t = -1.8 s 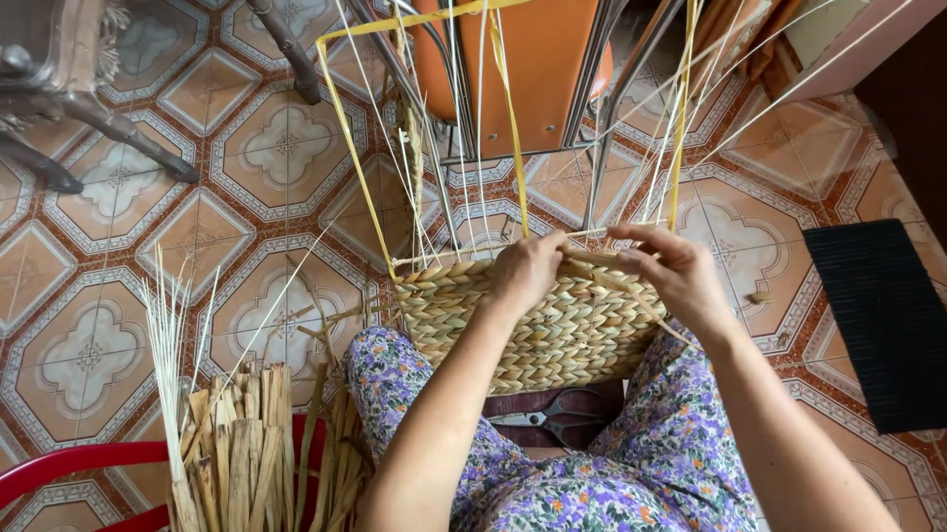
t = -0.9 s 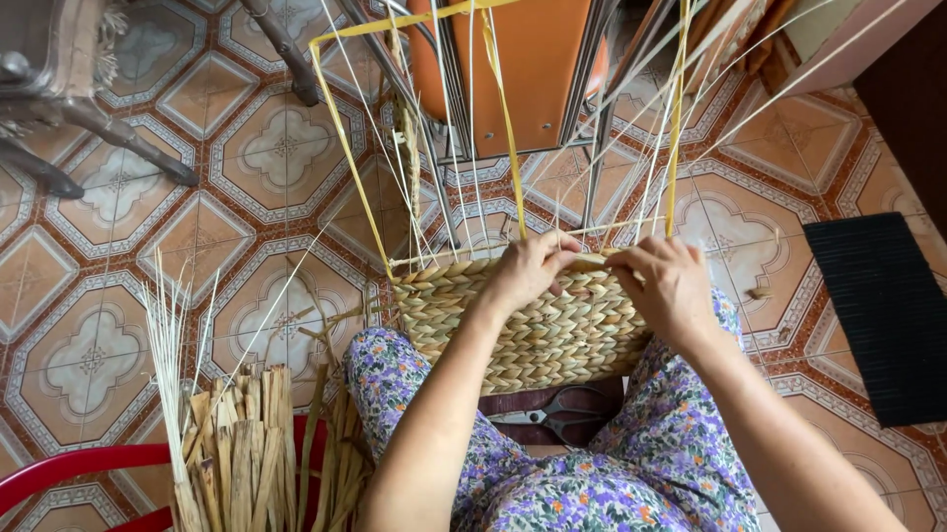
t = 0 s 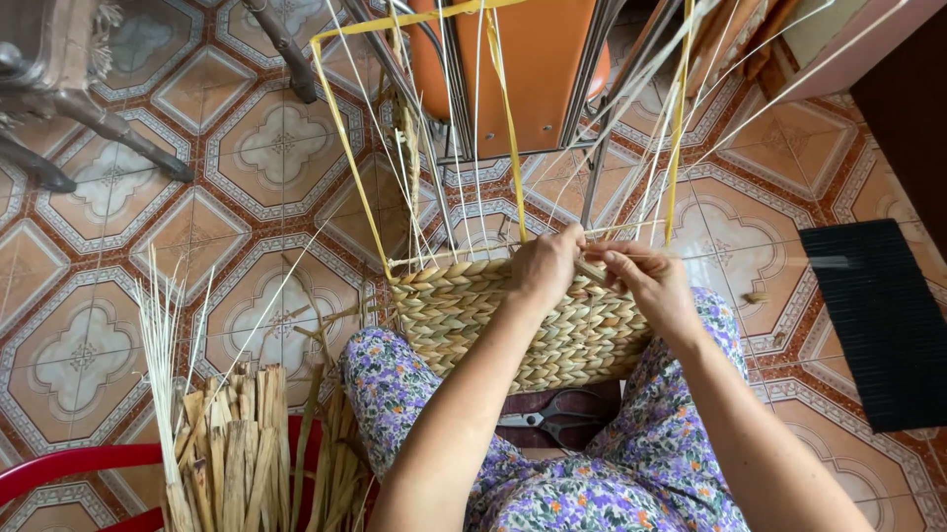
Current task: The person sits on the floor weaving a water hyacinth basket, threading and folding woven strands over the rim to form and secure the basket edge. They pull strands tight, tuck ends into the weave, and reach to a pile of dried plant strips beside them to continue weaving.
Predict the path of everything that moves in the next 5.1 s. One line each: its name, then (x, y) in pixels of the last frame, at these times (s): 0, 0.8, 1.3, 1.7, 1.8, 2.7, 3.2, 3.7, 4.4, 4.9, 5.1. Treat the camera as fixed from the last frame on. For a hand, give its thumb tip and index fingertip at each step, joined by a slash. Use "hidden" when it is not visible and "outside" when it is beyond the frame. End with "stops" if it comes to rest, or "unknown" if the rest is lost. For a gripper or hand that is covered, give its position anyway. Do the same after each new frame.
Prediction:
woven basket with yellow frame: (524, 313) (536, 314) (547, 302) (528, 317) (525, 320) (533, 312) stops
dried water hyacinth strand: hidden hidden hidden (288, 447) (283, 448) (912, 322) (725, 297) (726, 285) (681, 187) (790, 212) (789, 280)
left hand: (576, 240)/(575, 247) (415, 321)/(415, 303) (311, 399)/(308, 394) (301, 426)/(294, 413) (302, 414)/(296, 406) (592, 259)/(588, 245) (583, 264)/(581, 259) (587, 238)/(582, 237) (590, 244)/(584, 246) (601, 248)/(599, 246) (595, 242)/(597, 246)
right hand: (607, 257)/(594, 250) (662, 267)/(669, 258) (641, 281)/(642, 265) (617, 288)/(619, 274) (621, 285)/(623, 273) (929, 289)/(917, 280) (613, 256)/(615, 243) (612, 271)/(628, 262) (633, 251)/(633, 247) (698, 239)/(691, 246) (679, 248)/(671, 236)

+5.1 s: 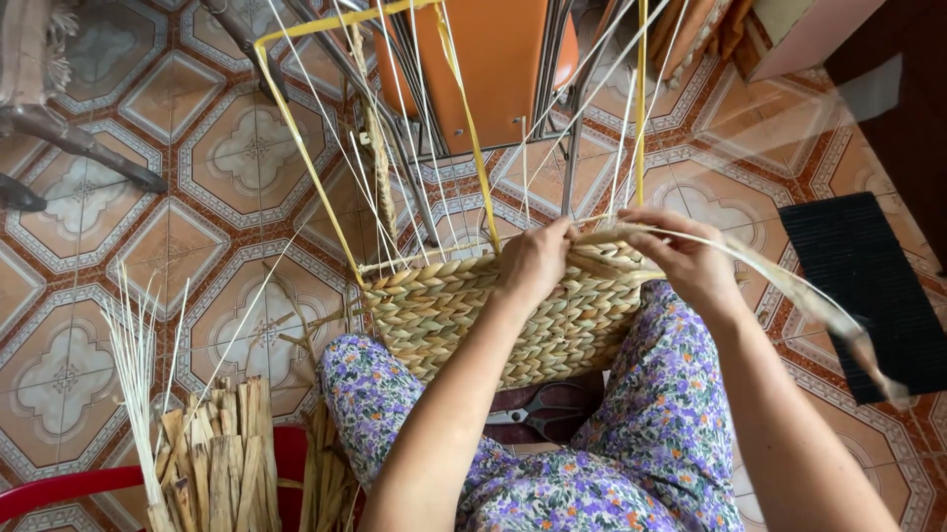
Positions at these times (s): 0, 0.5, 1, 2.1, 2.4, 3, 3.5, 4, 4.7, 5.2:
dried water hyacinth strand: (747, 259) (605, 247) (598, 253) (744, 272) (622, 258) (613, 260) (664, 186) (723, 227) (623, 244) (630, 251)
left hand: (561, 235)/(563, 239) (560, 238)/(560, 234) (579, 243)/(585, 240) (577, 229)/(579, 234) (592, 244)/(598, 238) (588, 238)/(577, 229) (598, 233)/(590, 236) (589, 235)/(591, 230) (603, 233)/(605, 233) (594, 244)/(592, 223)
right hand: (636, 236)/(627, 224) (627, 248)/(644, 239) (616, 254)/(616, 241) (633, 237)/(622, 234) (615, 254)/(632, 233) (620, 279)/(633, 267) (623, 238)/(628, 231) (644, 214)/(637, 216) (644, 247)/(657, 243) (631, 281)/(647, 259)

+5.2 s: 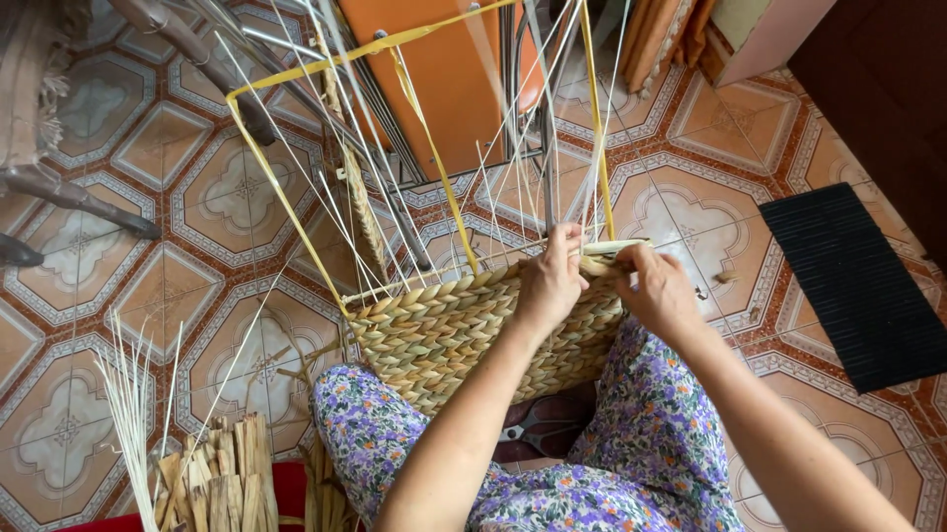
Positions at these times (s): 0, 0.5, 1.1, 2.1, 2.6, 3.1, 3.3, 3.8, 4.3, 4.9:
dried water hyacinth strand: (610, 251) (648, 208) (734, 188) (613, 274) (666, 218) (590, 354) (610, 371) (603, 342) (637, 199) (708, 197)
left hand: (574, 246)/(571, 227) (588, 241)/(579, 245) (587, 233)/(585, 228) (599, 244)/(590, 229) (614, 253)/(608, 251) (609, 275)/(598, 262) (614, 260)/(599, 261) (606, 250)/(593, 252) (593, 241)/(585, 226) (619, 246)/(610, 226)
right hand: (614, 281)/(628, 257) (629, 247)/(627, 239) (678, 227)/(670, 233) (631, 283)/(636, 278) (671, 216)/(676, 211) (618, 255)/(603, 240) (644, 230)/(629, 223) (610, 230)/(594, 233) (664, 198)/(651, 200) (748, 169)/(728, 190)

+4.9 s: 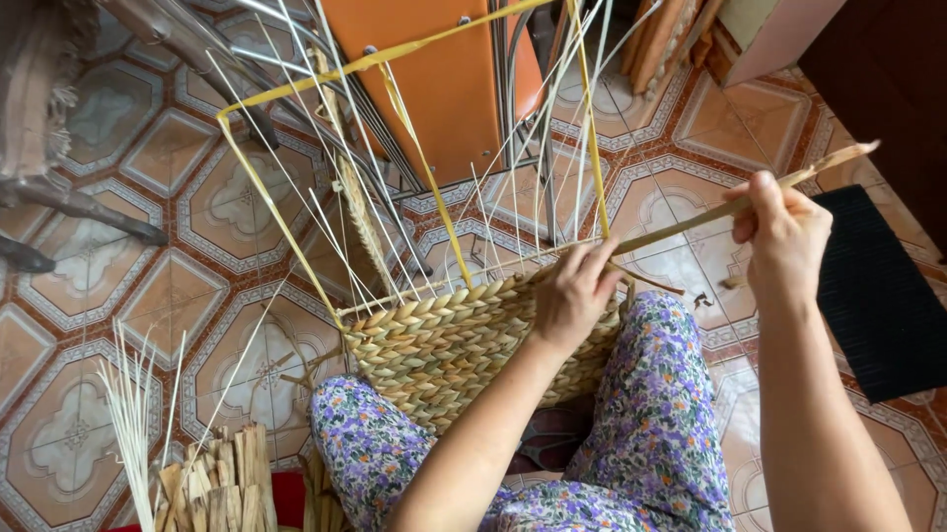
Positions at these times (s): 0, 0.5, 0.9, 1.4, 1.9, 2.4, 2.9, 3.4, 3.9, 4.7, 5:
dried water hyacinth strand: (710, 216) (617, 281) (607, 317) (620, 319) (618, 321) (628, 329) (661, 316) (662, 315) (664, 317) (569, 301) (582, 298)
left hand: (618, 265)/(610, 245) (606, 251)/(606, 244) (610, 265)/(616, 255) (586, 261)/(586, 258) (595, 246)/(585, 251) (601, 260)/(591, 262) (609, 261)/(598, 264) (616, 265)/(601, 258) (603, 291)/(587, 275) (559, 285)/(571, 282) (579, 252)/(588, 240)
right hand: (752, 188)/(731, 209) (629, 273)/(622, 257) (610, 240)/(611, 230) (620, 258)/(599, 241) (610, 262)/(589, 249) (609, 259)/(599, 248) (612, 268)/(598, 254) (610, 268)/(601, 252) (608, 272)/(603, 254) (599, 247)/(600, 236) (609, 245)/(609, 239)

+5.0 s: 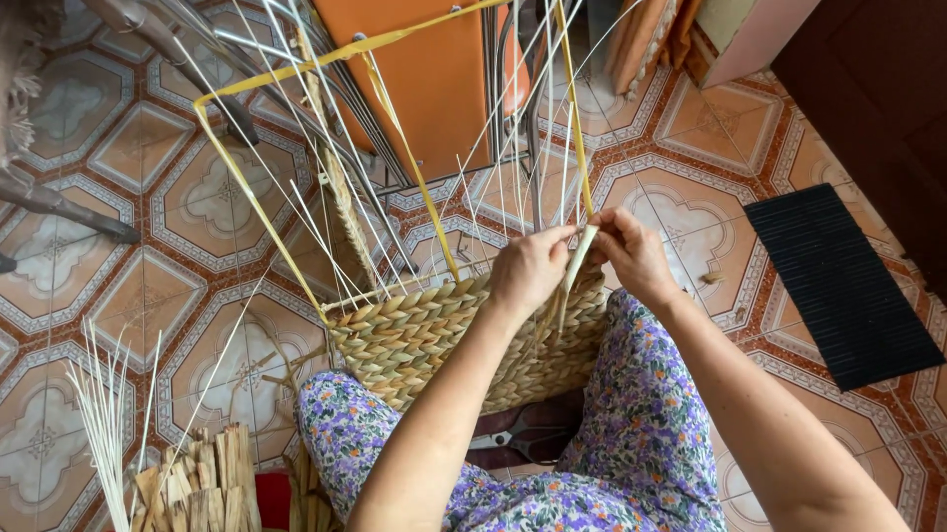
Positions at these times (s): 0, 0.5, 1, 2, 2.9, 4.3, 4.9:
dried water hyacinth strand: (567, 288) (525, 179) (569, 268) (556, 255) (563, 267) (532, 203) (469, 265)
left hand: (563, 242)/(571, 230) (601, 278)/(596, 267) (539, 273)/(535, 270) (573, 270)/(550, 261) (562, 296)/(546, 264) (542, 244)/(541, 223) (532, 266)/(520, 251)
right hand: (593, 235)/(592, 228) (586, 241)/(582, 235) (581, 235)/(587, 233) (566, 246)/(568, 235) (568, 250)/(557, 241) (560, 242)/(562, 236) (551, 246)/(550, 243)

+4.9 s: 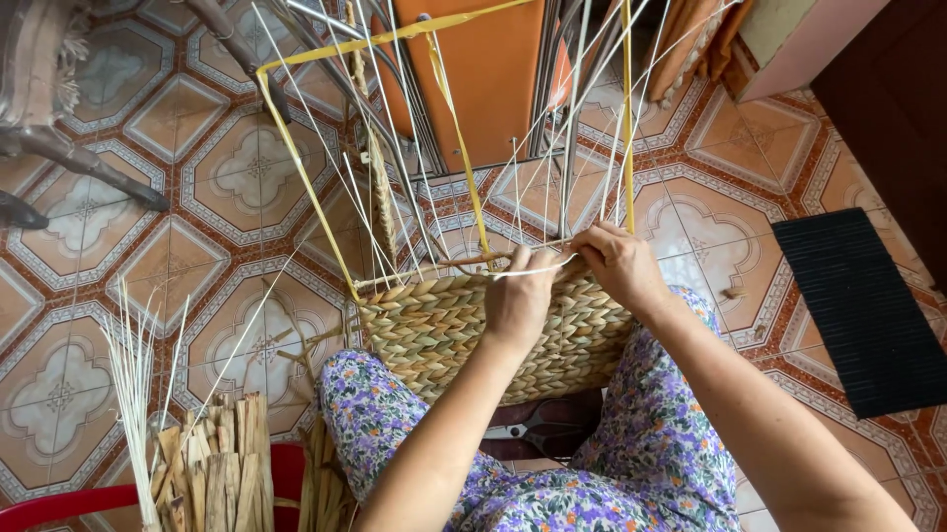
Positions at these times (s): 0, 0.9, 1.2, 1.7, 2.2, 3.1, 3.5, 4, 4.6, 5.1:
dried water hyacinth strand: (496, 257) (546, 266) (562, 266) (542, 261) (548, 209) (589, 199) (455, 288) (550, 246) (554, 233) (545, 308)
left hand: (559, 263)/(548, 248) (516, 269)/(511, 274) (544, 289)/(530, 267) (531, 263)/(522, 260) (565, 225)/(563, 215) (539, 272)/(529, 248) (478, 276)/(492, 283) (529, 262)/(526, 253) (541, 245)/(545, 226) (523, 271)/(520, 262)
right hand: (580, 245)/(580, 243) (588, 237)/(591, 236) (585, 229)/(593, 229) (566, 259)/(560, 243) (581, 241)/(580, 233) (564, 255)/(559, 249) (560, 249)/(561, 244) (569, 239)/(566, 232) (561, 246)/(561, 241) (549, 253)/(545, 249)

